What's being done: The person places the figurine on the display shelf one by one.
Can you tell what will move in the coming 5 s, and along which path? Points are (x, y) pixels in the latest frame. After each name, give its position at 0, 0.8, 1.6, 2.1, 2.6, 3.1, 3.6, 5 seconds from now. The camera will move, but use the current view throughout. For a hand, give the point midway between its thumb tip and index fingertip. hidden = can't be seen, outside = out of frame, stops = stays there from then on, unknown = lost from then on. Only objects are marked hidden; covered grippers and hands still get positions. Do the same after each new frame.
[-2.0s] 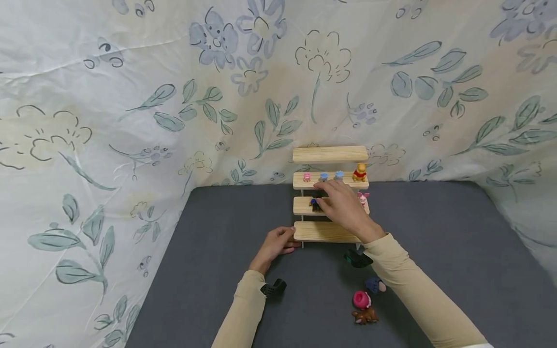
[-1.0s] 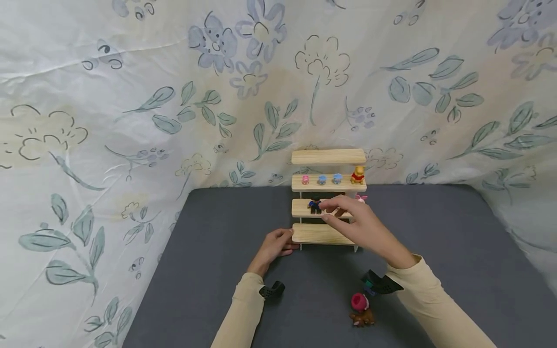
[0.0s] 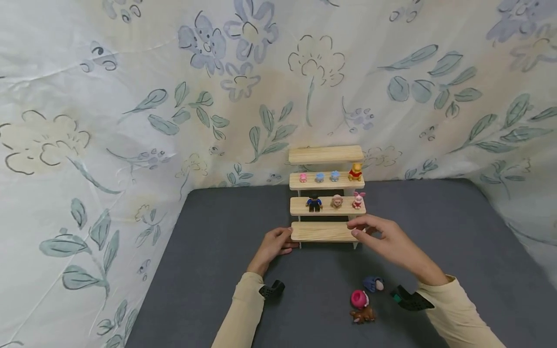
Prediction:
magenta and white figurine: (359, 299) (359, 299) (359, 299) (358, 303) (358, 304) (354, 299) (353, 292) (355, 255)
right hand: (352, 230) (353, 250) (351, 285) (351, 302) (352, 307) (349, 302) (348, 293) (350, 253)

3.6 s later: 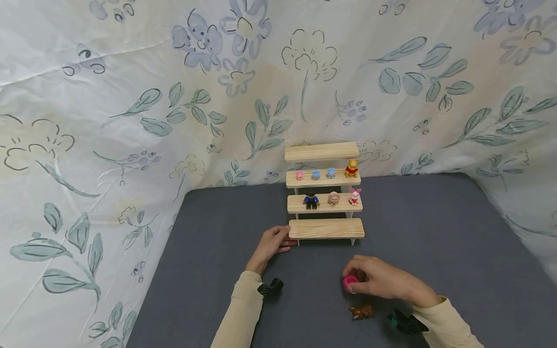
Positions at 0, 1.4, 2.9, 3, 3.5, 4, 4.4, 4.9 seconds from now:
magenta and white figurine: (352, 283) (353, 248) (366, 234) (367, 234) (362, 226) (365, 222) (362, 220) (356, 221)
right hand: (347, 285) (348, 246) (357, 234) (358, 233) (362, 226) (366, 220) (362, 219) (357, 221)

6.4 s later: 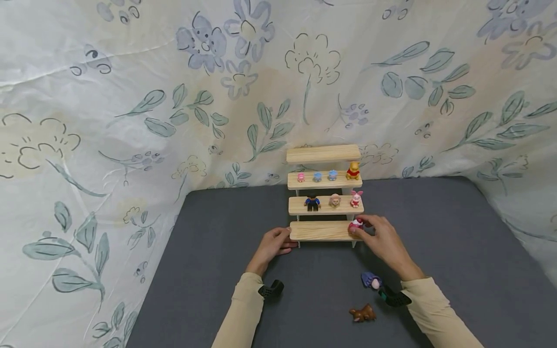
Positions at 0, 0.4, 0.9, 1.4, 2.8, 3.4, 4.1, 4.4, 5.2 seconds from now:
right hand: (358, 224) (357, 225) (366, 219) (369, 222) (366, 252) (363, 265) (360, 279) (359, 284) (363, 278)

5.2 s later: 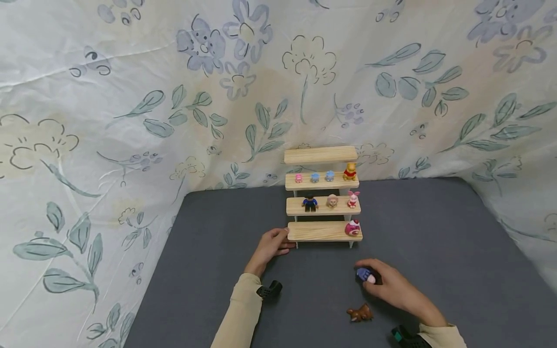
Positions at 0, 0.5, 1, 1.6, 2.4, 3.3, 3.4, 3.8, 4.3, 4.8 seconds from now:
blue-purple Eeyore figurine: (365, 276) (365, 269) (364, 266) (363, 267) (361, 265) (365, 263) (365, 263) (365, 253) (361, 240) (358, 228)
right hand: (360, 277) (360, 270) (363, 267) (361, 266) (357, 264) (359, 262) (360, 262) (359, 253) (358, 239) (356, 228)

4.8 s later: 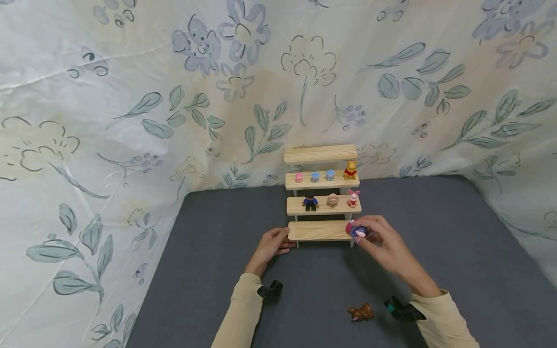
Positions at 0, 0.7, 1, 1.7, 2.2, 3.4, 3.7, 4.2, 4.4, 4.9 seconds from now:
blue-purple Eeyore figurine: (359, 232) (349, 227) (344, 226) (337, 223) (335, 228) stops
right hand: (357, 232) (348, 226) (343, 224) (337, 224) (334, 229) (333, 228) (333, 229) (333, 232) stops

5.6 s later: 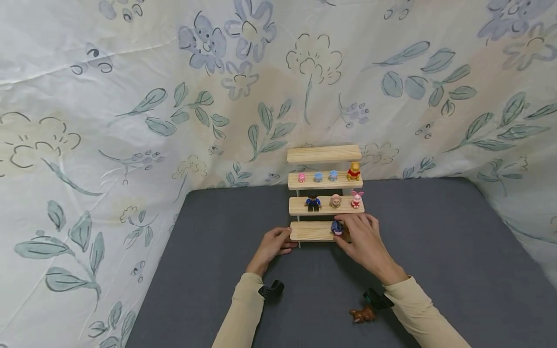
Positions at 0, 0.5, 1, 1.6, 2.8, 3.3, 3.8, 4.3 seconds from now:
right hand: (337, 229) (338, 228) (337, 232) (338, 246) (350, 288) (352, 308) (358, 317) (360, 319)

